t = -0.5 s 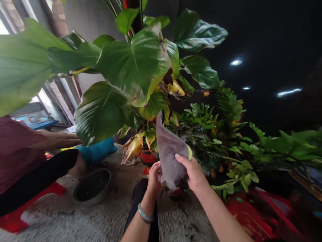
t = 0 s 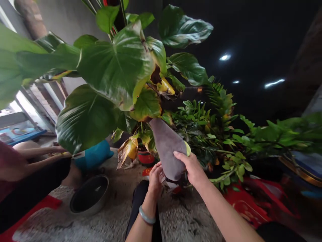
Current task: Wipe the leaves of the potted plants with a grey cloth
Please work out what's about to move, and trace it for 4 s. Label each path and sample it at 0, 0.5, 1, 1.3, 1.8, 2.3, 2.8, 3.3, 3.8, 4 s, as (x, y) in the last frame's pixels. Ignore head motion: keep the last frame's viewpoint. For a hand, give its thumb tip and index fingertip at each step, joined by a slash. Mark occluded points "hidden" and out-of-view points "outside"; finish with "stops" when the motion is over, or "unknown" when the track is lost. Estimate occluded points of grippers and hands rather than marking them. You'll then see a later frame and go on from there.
grey cloth with yellow backing: (170, 149) (181, 160) (220, 164) (195, 185) (211, 170) (227, 162) (247, 170) (255, 163) (250, 160) (216, 188)
left hand: (164, 165)/(164, 164) (170, 166)/(171, 165) (174, 167)/(173, 165) (174, 168)/(173, 166) (178, 171)/(178, 166) (178, 170)/(176, 167) (182, 173)/(182, 166) stops
right hand: (174, 156)/(174, 154) (185, 164)/(182, 158) (230, 161)/(223, 159) (205, 174)/(201, 176) (217, 169)/(214, 170) (231, 168)/(230, 165) (246, 176)/(248, 174) (249, 176)/(256, 172) (252, 166)/(251, 161) (219, 181)/(217, 180)

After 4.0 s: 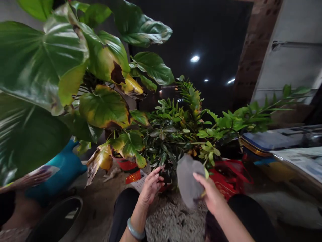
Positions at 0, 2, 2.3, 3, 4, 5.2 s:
grey cloth with yellow backing: (191, 179) (164, 175) (162, 178) (162, 198) (163, 194) (150, 191)
left hand: (159, 174)/(160, 168) (161, 176)/(161, 174) (158, 177)/(159, 176) unknown
right hand: (193, 173)/(192, 172) (173, 168)/(170, 168) (166, 172)/(166, 174) (164, 187)/(165, 190) (172, 187)/(170, 183) (178, 189)/(175, 181)

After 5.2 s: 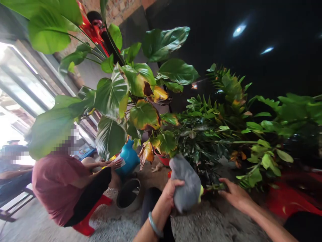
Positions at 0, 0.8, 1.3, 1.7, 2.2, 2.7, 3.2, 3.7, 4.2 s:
grey cloth with yellow backing: (186, 184) (173, 157) (177, 162) (197, 194) (204, 188) (220, 161) (221, 148) (225, 137) (216, 147)
left hand: (184, 181)/(185, 176) (171, 148)/(173, 147) (174, 154)/(177, 153) (194, 181)/(196, 176) (205, 177)/(203, 174) (222, 157)/(221, 157) (222, 147)/(222, 149) (227, 139)/(227, 140) (217, 142)/(218, 146)
right hand: (219, 191)/(215, 182) (221, 178)/(217, 175) (224, 178)/(220, 175) (226, 181)/(222, 179) (232, 182)/(226, 180) (235, 181)/(230, 181) (244, 174)/(241, 173) (248, 168)/(243, 173) (254, 161)/(243, 161)

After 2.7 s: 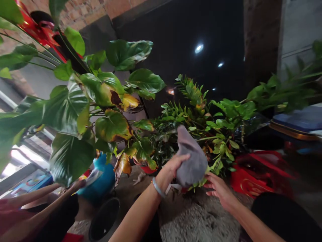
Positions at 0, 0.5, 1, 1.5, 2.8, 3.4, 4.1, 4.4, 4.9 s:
grey cloth with yellow backing: (191, 160) (191, 148) (192, 138) (186, 148) (195, 184) (195, 180) (181, 151) (187, 195) (182, 188)
left hand: (192, 156)/(192, 156) (190, 147)/(192, 149) (193, 139)/(195, 140) (185, 143)/(188, 146) (196, 175)/(196, 171) (192, 168)/(193, 163) (178, 144)/(179, 141) (189, 186)/(190, 181) (183, 186)/(182, 182)
right hand: (204, 175)/(201, 176) (210, 167)/(208, 166) (213, 161)/(210, 166) (215, 154)/(208, 155) (209, 155)/(201, 156) (212, 156)/(204, 156) (210, 156)/(203, 157) (210, 157)/(203, 157) (208, 158)/(202, 158)

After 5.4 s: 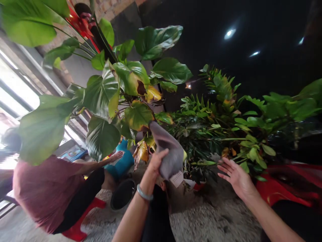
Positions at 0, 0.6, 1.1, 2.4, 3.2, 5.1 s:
grey cloth with yellow backing: (170, 152) (179, 168) (170, 149) (194, 183) hidden (194, 189)
left hand: (170, 151)/(169, 151) (179, 163)/(178, 162) (169, 149)/(170, 150) (193, 172)/(191, 169) unknown

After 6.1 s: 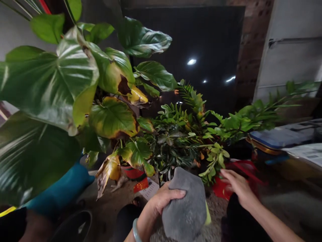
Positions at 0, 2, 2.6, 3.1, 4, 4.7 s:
grey cloth with yellow backing: (186, 204) (208, 170) (210, 182) (202, 189) (193, 208) (166, 176)
left hand: (184, 195)/(185, 188) (206, 159)/(202, 156) (209, 171)/(203, 169) (203, 179)/(197, 176) (193, 196)/(191, 193) (161, 171)/(160, 167)
right hand: (221, 174)/(224, 174) (213, 160)/(209, 161) (213, 160)/(208, 161) (209, 163)/(207, 164) (211, 164)/(208, 164) (208, 164)/(205, 163)

